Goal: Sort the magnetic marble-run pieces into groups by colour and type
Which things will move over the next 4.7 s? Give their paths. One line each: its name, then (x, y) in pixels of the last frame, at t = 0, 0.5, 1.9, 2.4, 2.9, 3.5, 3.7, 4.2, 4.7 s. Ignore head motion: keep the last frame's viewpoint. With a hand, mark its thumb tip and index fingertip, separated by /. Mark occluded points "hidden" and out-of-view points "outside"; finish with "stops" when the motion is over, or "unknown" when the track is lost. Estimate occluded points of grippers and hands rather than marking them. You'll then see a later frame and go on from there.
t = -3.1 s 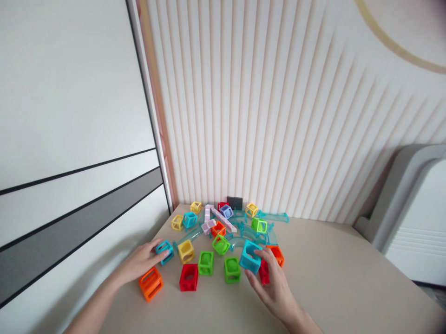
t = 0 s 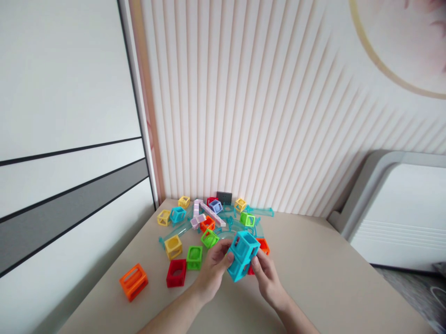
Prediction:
turquoise magnetic cube: (245, 246) (244, 248) (239, 251) (238, 251) (235, 252) (234, 251) (243, 244) (263, 226) (263, 226)
turquoise magnetic cube: (238, 265) (237, 266) (241, 269) (239, 270) (238, 270) (238, 267) (245, 261) (258, 240) (257, 241)
turquoise magnetic cube: (178, 215) (178, 215) (180, 213) (179, 208) (177, 204) (182, 195) (201, 203) (238, 250) (244, 266)
left hand: (231, 253)/(236, 245) (231, 253)/(234, 248) (177, 219)/(181, 208) (179, 211)/(180, 206) (180, 207)/(177, 201) (187, 197)/(180, 188) (203, 208)/(194, 191) (240, 259)/(233, 237) (244, 264)/(240, 241)
right hand: (251, 258)/(240, 256) (249, 259)/(243, 267) (246, 269)/(246, 253) (245, 267)/(244, 252) (243, 267)/(242, 253) (243, 266)/(243, 249) (248, 257)/(250, 241) (271, 231)/(267, 226) (270, 233)/(268, 227)

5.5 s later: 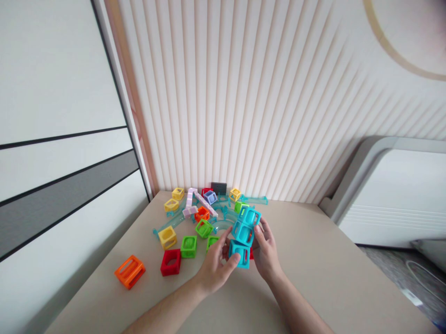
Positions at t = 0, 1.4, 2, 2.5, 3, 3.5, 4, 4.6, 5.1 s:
turquoise magnetic cube: (249, 218) (247, 226) (252, 233) (252, 233) (253, 234) (231, 217) (220, 212) (239, 229) (239, 230)
turquoise magnetic cube: (243, 234) (237, 242) (241, 246) (241, 247) (241, 248) (228, 236) (222, 231) (233, 249) (235, 250)
turquoise magnetic cube: (239, 254) (228, 260) (230, 263) (230, 264) (229, 264) (224, 257) (225, 252) (228, 269) (230, 271)
left hand: (240, 254)/(236, 227) (230, 239)/(238, 242) (231, 248)/(242, 247) (232, 248)/(243, 244) (231, 248)/(243, 246) (217, 233)/(236, 237) (217, 230)/(229, 228) (227, 237)/(239, 247) (226, 240)/(243, 248)
right hand: (256, 225)/(254, 216) (253, 230)/(237, 222) (251, 247)/(234, 238) (251, 248)/(235, 244) (252, 249)/(235, 247) (248, 245)/(234, 226) (245, 244)/(239, 237) (247, 238)/(234, 237) (246, 239)/(237, 242)

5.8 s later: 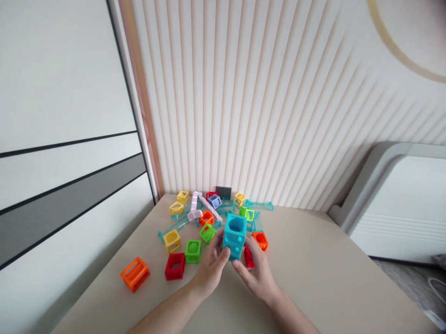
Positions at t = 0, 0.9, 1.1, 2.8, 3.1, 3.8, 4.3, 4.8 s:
turquoise magnetic cube: (236, 227) (291, 207) (308, 202) (316, 196) stops
turquoise magnetic cube: (234, 244) (287, 214) (304, 209) (313, 203) stops
turquoise magnetic cube: (233, 254) (284, 219) (301, 216) (310, 211) stops
left hand: (228, 245)/(231, 228) (240, 273)/(241, 294) (245, 275)/(245, 292) unknown
right hand: (234, 260)/(235, 238) (286, 223)/(290, 216) (300, 218)/(304, 214) (307, 208)/(312, 212) (307, 208)/(311, 212) (308, 226)/(307, 220) (283, 229)/(277, 225) (271, 231)/(266, 229)

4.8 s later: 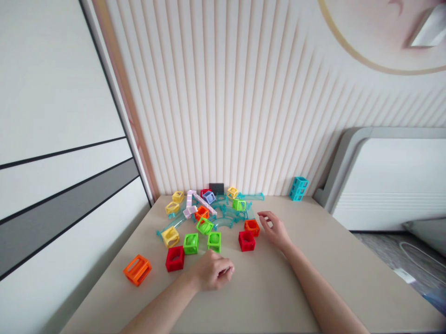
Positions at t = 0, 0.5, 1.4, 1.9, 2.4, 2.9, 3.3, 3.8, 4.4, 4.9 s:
red magnetic cube: (246, 240) (245, 241) (234, 240) (241, 230) stops
red magnetic cube: (175, 258) (175, 258) (175, 258) (175, 258) (176, 258) (179, 268) (179, 269) (185, 261) (208, 239) (235, 258)
left hand: (231, 270)/(229, 278) (230, 272)/(228, 278) (232, 270)/(236, 271) (224, 262)/(230, 253) (178, 266)/(181, 246) (176, 270)/(182, 250) (176, 272)/(188, 246) (183, 262)/(192, 235) (213, 247)/(213, 221) (243, 273)/(242, 245)
right hand: (261, 217)/(257, 216) (244, 240)/(241, 233) (236, 239)/(229, 232) (246, 227)/(237, 220) (245, 229)/(236, 222) (246, 229)/(237, 221) (244, 230)/(237, 221) (240, 235)/(237, 218) (239, 233)/(235, 219) (243, 233)/(237, 219)

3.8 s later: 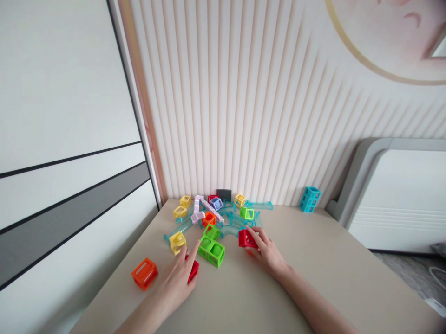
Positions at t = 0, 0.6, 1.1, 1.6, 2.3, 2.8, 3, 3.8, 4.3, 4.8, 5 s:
red magnetic cube: (247, 238) (246, 240) (246, 241) (249, 246) (247, 241) (245, 239) (245, 237) (234, 229) (229, 225) stops
red magnetic cube: (192, 269) (217, 247) (244, 269) (246, 273) (243, 264) (236, 255) (235, 254) (224, 243) (218, 240) (218, 241) (221, 242)
left hand: (189, 269)/(199, 242) (222, 256)/(221, 228) (252, 287)/(251, 256) (249, 289)/(255, 261) (249, 276)/(250, 251) (243, 259)/(243, 243) (240, 258)/(241, 242) (223, 241)/(227, 234) (215, 235)/(219, 229) (216, 236)/(221, 228) (221, 238)/(225, 231)
right hand: (248, 246)/(246, 227) (248, 243)/(243, 228) (252, 243)/(246, 228) (255, 253)/(247, 233) (254, 250)/(246, 235) (253, 246)/(246, 237) (252, 246)/(246, 240) (250, 244)/(243, 232) (243, 252)/(233, 247) (244, 250)/(236, 244) (248, 249)/(240, 241)

